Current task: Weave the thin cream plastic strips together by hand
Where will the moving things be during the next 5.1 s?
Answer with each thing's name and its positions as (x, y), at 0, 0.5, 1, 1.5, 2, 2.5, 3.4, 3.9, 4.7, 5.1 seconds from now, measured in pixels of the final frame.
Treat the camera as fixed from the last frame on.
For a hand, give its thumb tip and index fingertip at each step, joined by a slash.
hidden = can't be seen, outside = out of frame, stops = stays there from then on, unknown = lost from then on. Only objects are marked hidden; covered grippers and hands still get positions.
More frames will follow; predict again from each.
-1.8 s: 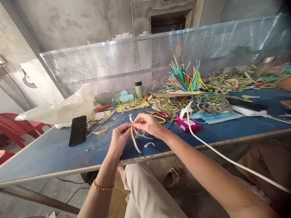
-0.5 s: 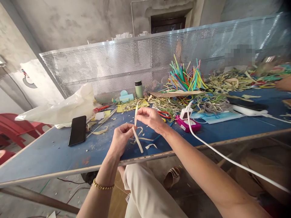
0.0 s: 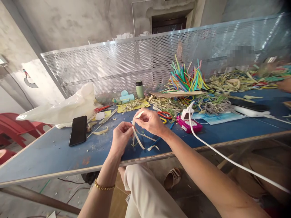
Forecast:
bunch of thin cream plastic strips: (133, 126) (135, 126) (136, 125) (134, 122) (136, 121) (136, 121) (134, 120) (130, 119) (137, 119) (137, 120)
left hand: (136, 126)/(133, 128) (138, 130)/(136, 131) (140, 128)/(137, 130) (135, 124)/(134, 125) (139, 123)/(138, 124) (140, 122)/(139, 123) (139, 121)/(137, 123) (133, 118)/(132, 118) (138, 122)/(138, 123) (138, 122)/(138, 123)
right hand: (135, 121)/(136, 120) (135, 122)/(135, 122) (136, 117)/(139, 118) (137, 118)/(139, 119) (137, 119)/(140, 119) (137, 119)/(142, 120) (135, 122)/(137, 124) (137, 125)/(136, 129) (139, 119)/(141, 122) (137, 120)/(140, 122)

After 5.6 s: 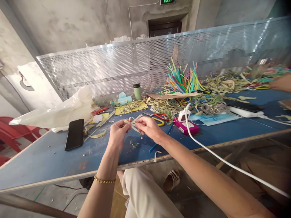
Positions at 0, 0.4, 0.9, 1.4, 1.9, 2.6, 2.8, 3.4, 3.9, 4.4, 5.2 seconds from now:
bunch of thin cream plastic strips: (131, 122) (128, 124) (136, 128) (135, 128) (135, 128) (129, 128) (129, 128) (132, 127) stops
left hand: (133, 124)/(132, 126) (131, 124)/(129, 126) (139, 130)/(137, 124) (138, 130)/(136, 125) (140, 131)/(138, 124) (132, 130)/(130, 121) (132, 130)/(129, 121) (134, 130)/(134, 120) (135, 131)/(133, 121) (135, 130)/(134, 121) (136, 129)/(135, 128)
right hand: (133, 124)/(137, 125) (134, 128)/(132, 128) (135, 122)/(138, 125) (136, 124)/(139, 126) (135, 123)/(138, 126) (142, 122)/(141, 124) (142, 118)/(140, 121) (134, 125)/(136, 128) (143, 115)/(141, 113) (143, 113)/(144, 115) (136, 128)/(136, 128)

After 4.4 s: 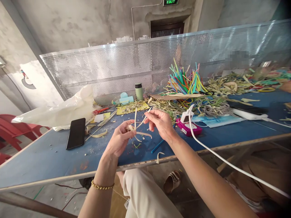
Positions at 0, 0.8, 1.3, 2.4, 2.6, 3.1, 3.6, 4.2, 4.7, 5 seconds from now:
left hand: (137, 131)/(136, 121) (138, 130)/(137, 129) (138, 130)/(136, 131) (137, 130)/(136, 131) stops
right hand: (146, 113)/(146, 116) (138, 128)/(138, 129) (138, 127)/(139, 128) (137, 126)/(135, 124) (137, 127)/(135, 127) (136, 129)/(138, 130) (138, 130)/(139, 129) (141, 124)/(139, 125) (146, 116)/(144, 119) (149, 112)/(146, 116)

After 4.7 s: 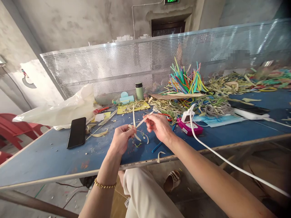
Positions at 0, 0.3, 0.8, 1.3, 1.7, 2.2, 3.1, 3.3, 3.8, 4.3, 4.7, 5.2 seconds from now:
left hand: (139, 129)/(135, 133) (139, 130)/(136, 133) (140, 133)/(138, 135) (140, 134)/(138, 136) (137, 131)/(136, 133) (138, 130)/(135, 133) (139, 132)/(136, 135) (139, 133)/(137, 135) (139, 132)/(136, 135) (139, 130)/(135, 127) (139, 130)/(136, 131) (143, 134)/(140, 134)
right hand: (147, 115)/(145, 118) (150, 111)/(147, 115) (149, 111)/(144, 113) (149, 112)/(143, 111) (140, 120)/(138, 121) (137, 127)/(140, 130) (142, 130)/(148, 132) (141, 129)/(142, 130) (140, 127)/(139, 126) (138, 127)/(138, 129) (140, 124)/(142, 128) (138, 127)/(143, 130)

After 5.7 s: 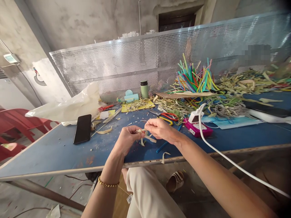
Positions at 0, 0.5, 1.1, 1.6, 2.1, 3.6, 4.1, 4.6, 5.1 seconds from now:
left hand: (147, 135)/(144, 134) (148, 137)/(144, 138) (146, 140)/(145, 139) (148, 139)/(142, 140) (148, 140)/(145, 140) (146, 135)/(142, 138) stops
right hand: (143, 127)/(148, 130) (141, 131)/(143, 133) (146, 134)/(144, 135) (137, 131)/(138, 133) (129, 116)/(130, 119) (139, 125)/(144, 127) (139, 126)/(142, 123) (139, 129)/(138, 130) (139, 127)/(139, 130)

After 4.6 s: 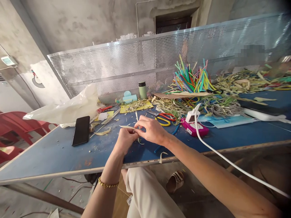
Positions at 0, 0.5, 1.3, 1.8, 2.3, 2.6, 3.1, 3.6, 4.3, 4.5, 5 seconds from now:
left hand: (142, 135)/(139, 137) (144, 136)/(140, 140) (145, 135)/(142, 136) (142, 134)/(141, 134) (140, 129)/(137, 129) (141, 129)/(138, 130) (142, 131)/(140, 133) stops
right hand: (137, 129)/(136, 130) (137, 128)/(137, 130) (137, 127)/(137, 128) (138, 130)/(134, 131) (138, 124)/(144, 129) (139, 127)/(142, 130) (141, 130)/(143, 132) (141, 130)/(143, 131) (143, 132)/(142, 133) (140, 130)/(140, 130) (140, 127)/(141, 128)

